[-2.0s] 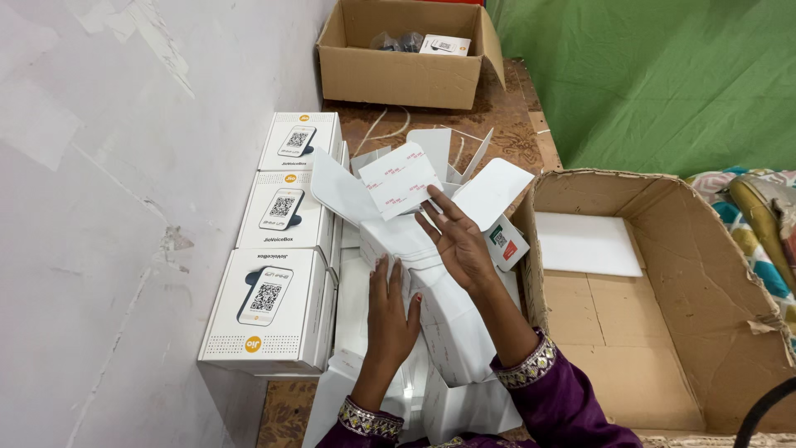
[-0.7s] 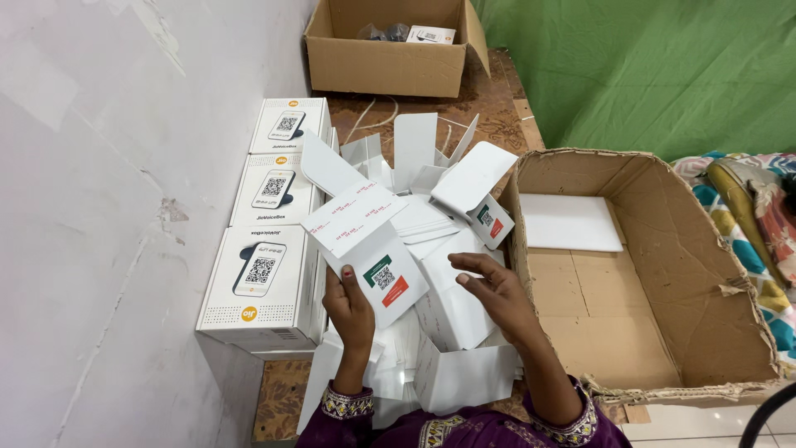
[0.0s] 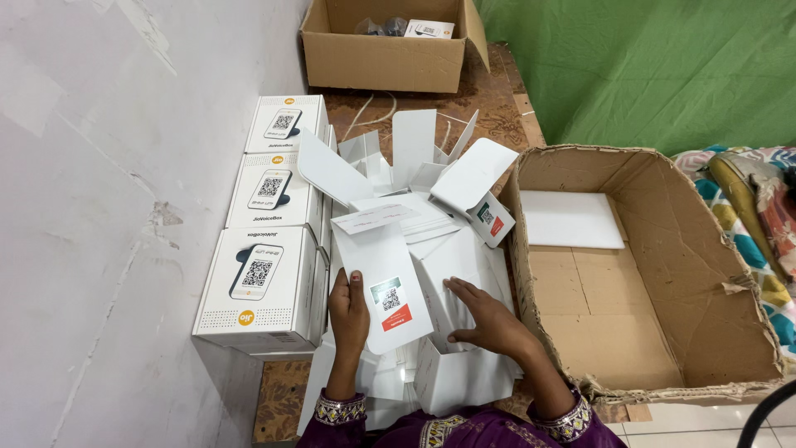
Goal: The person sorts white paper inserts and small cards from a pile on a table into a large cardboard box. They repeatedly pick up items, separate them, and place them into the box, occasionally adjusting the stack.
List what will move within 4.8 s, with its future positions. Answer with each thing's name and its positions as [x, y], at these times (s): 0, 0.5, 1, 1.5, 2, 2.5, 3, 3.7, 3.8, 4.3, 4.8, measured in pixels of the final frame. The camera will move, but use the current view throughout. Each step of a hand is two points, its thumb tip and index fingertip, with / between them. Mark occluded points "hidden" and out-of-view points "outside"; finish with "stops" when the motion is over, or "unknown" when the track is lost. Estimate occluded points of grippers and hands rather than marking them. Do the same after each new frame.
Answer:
white QR code stand: [383, 284] [388, 284] [386, 286] [372, 283] [372, 284] [386, 286] [430, 270] [404, 267] [403, 274] [417, 300] hidden
white QR code stand: [458, 276] [458, 276] [459, 292] [457, 293] [447, 277] [527, 308] [471, 319] [447, 295] [457, 298] [454, 319] [450, 310]
left hand: [357, 272]/[369, 270] [365, 274]/[375, 284] [359, 276]/[373, 276] [342, 275]/[358, 272] [344, 275]/[359, 271] [361, 273]/[375, 274] [412, 291]/[427, 286] [403, 284]/[404, 272] [395, 282]/[400, 270] [420, 290]/[427, 280] [428, 291]/[436, 286]
right hand: [449, 344]/[448, 279] [434, 299]/[431, 258] [425, 288]/[420, 256] [423, 262]/[437, 256] [434, 258]/[441, 251] [604, 231]/[598, 254] [502, 227]/[497, 234] [473, 264]/[470, 249] [483, 264]/[478, 253] [466, 273]/[462, 262] [461, 280]/[456, 273]

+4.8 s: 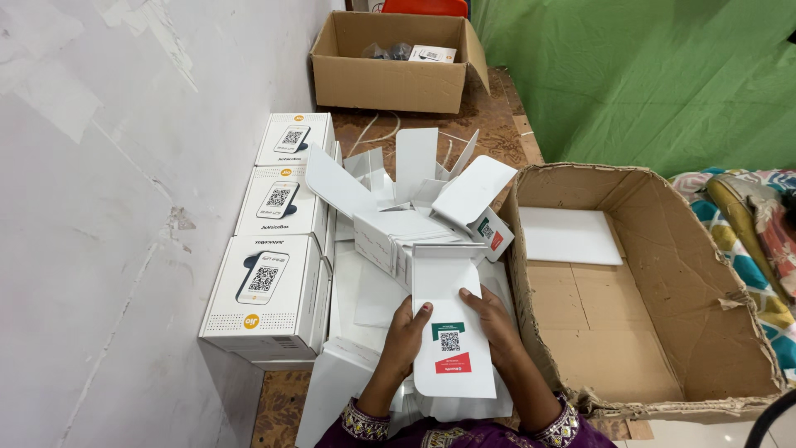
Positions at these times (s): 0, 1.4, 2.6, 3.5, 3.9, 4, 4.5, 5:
white QR code stand: [450, 320] [463, 318] [477, 314] [462, 362] [461, 366] [466, 369] [497, 347] hidden
white QR code stand: [404, 229] [402, 232] [385, 234] [426, 342] [426, 342] [425, 351] [462, 313] [473, 309]
left hand: [429, 303]/[437, 299] [392, 241]/[352, 225] [364, 247]/[319, 221] [446, 300]/[405, 285] [445, 297]/[409, 283] [454, 300]/[420, 263] [438, 311]/[431, 295] [438, 306]/[435, 285]
right hand: [462, 293]/[457, 287] [475, 300]/[471, 294] [493, 297]/[489, 290] [450, 317]/[446, 295] [441, 333]/[449, 302] [447, 326]/[451, 298] [497, 302]/[500, 283] [498, 295]/[501, 282]

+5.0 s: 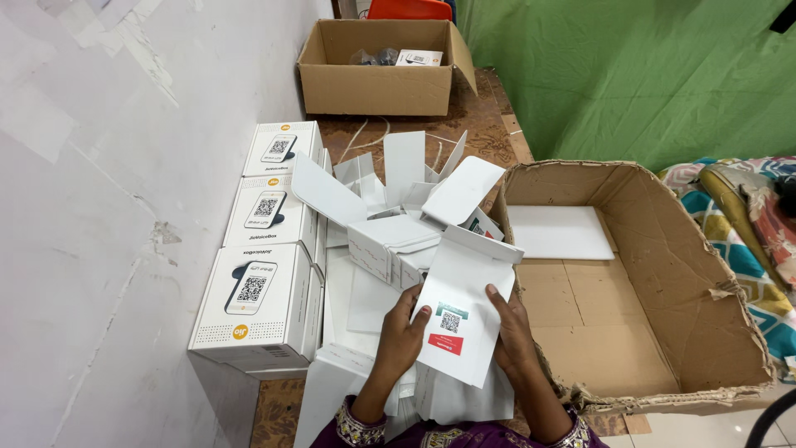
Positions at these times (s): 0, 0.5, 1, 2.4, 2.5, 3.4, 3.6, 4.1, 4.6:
white QR code stand: [464, 306] [468, 307] [461, 308] [484, 306] [491, 299] hidden hidden hidden hidden
white QR code stand: [396, 233] [396, 233] [391, 235] [368, 235] [370, 234] [465, 351] [466, 351] [476, 331] [475, 308]
left hand: [428, 305]/[426, 284] [444, 311]/[430, 286] [393, 272]/[341, 242] [353, 253]/[328, 229] [349, 248]/[326, 220] [449, 284]/[435, 267] [439, 283]/[415, 268] [465, 360]/[436, 309] [444, 309]/[438, 293]
right hand: [488, 291]/[492, 278] [466, 311]/[477, 287] [465, 314]/[472, 293] [488, 304]/[501, 278] [497, 299]/[510, 275] [478, 315]/[467, 316] [482, 315]/[471, 317] [493, 306]/[487, 299] [499, 303]/[489, 298]

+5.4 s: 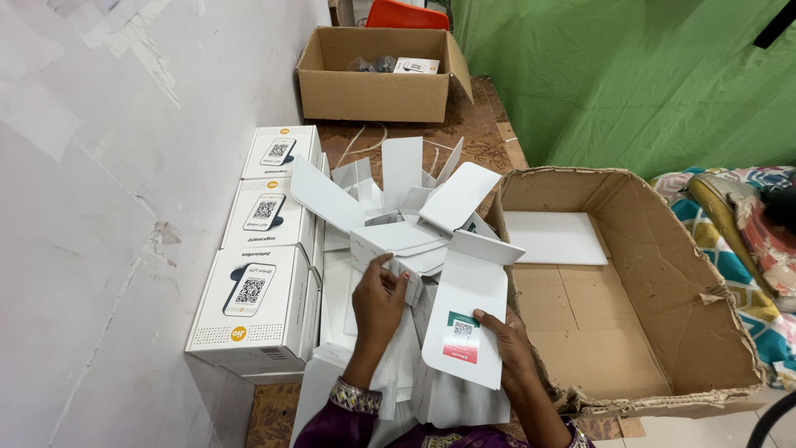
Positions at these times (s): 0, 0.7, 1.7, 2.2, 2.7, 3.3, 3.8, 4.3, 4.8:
white QR code stand: [396, 239] [397, 239] [383, 254] [453, 342] [459, 323] [458, 321] [467, 308] stops
left hand: [407, 275]/[390, 259] [394, 276]/[347, 236] [352, 248]/[336, 226] [446, 271]/[444, 250] [428, 271]/[414, 244] [430, 305]/[429, 286] [414, 275]/[405, 259] [396, 263]/[348, 234] [400, 268]/[351, 232]
right hand: [476, 314]/[482, 302] [475, 317]/[480, 302] [478, 318]/[492, 298] [482, 310]/[478, 306] [470, 323]/[478, 309] [459, 339]/[470, 305] [470, 330]/[482, 300] stops

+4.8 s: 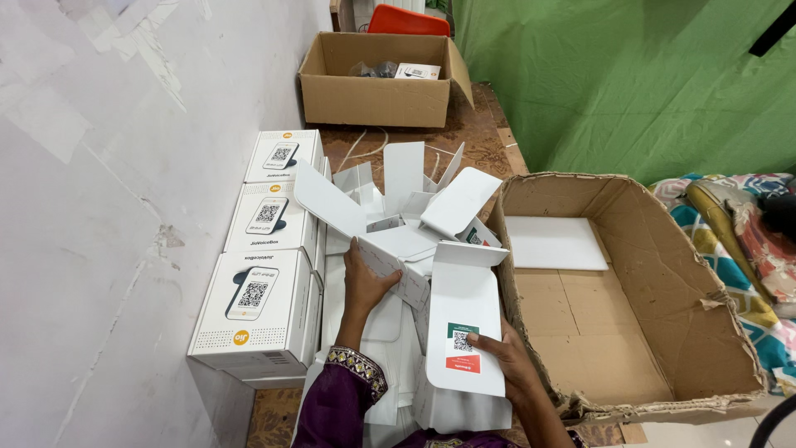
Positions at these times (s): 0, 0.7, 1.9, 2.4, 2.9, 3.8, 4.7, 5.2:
white QR code stand: [466, 317] [478, 316] [434, 349] [478, 334] hidden hidden hidden hidden
white QR code stand: [398, 244] [368, 248] [483, 370] [424, 337] [447, 342] [451, 344] [490, 379] [596, 324]
left hand: [400, 274]/[351, 238] [354, 256]/[322, 227] [445, 324]/[452, 293] [422, 275]/[404, 256] [422, 276]/[395, 244] [427, 308]/[426, 291] [485, 351]/[483, 328] [534, 335]/[530, 299]
right hand: [470, 339]/[478, 312] [482, 338]/[497, 310] [475, 344]/[482, 320] [463, 347]/[474, 323] [451, 361]/[465, 329] [456, 371]/[468, 326] [545, 345]/[546, 327] [667, 323]/[683, 323]

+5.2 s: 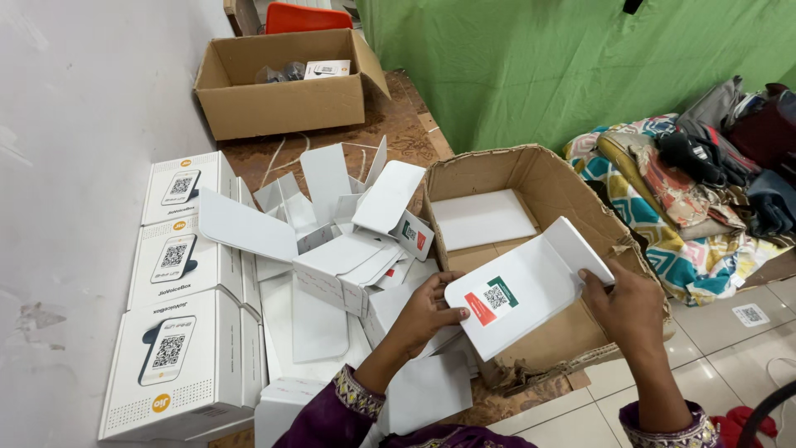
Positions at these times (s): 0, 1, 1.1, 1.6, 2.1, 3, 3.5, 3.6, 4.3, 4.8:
white QR code stand: [522, 289] [507, 191] [506, 193] [503, 190] [501, 198] [500, 197] [500, 197] [499, 199] [505, 199] [505, 199]
white foam sheet: [483, 219] [483, 219] [483, 219] [486, 223] [487, 227] [506, 267] stops
large worn cardboard box: [537, 259] [537, 259] [537, 259] [537, 259] [537, 259] [537, 259] [537, 259] [537, 259] [534, 269] [524, 278]
left hand: [468, 313]/[462, 278] [478, 225]/[449, 211] [474, 245]/[454, 215] [458, 256]/[451, 226] [448, 261]/[456, 237] [488, 274]/[490, 251] [485, 285]/[473, 242] [474, 286]/[471, 248] [440, 312]/[437, 285] [453, 322]/[449, 305]
right hand: [583, 274]/[597, 271] [536, 206]/[537, 206] [537, 214]/[539, 217] [532, 215]/[536, 214] [529, 209]/[535, 217] [527, 211]/[532, 219] [528, 215]/[534, 221] [529, 224]/[534, 225] [587, 222]/[592, 209] [570, 220]/[571, 208]

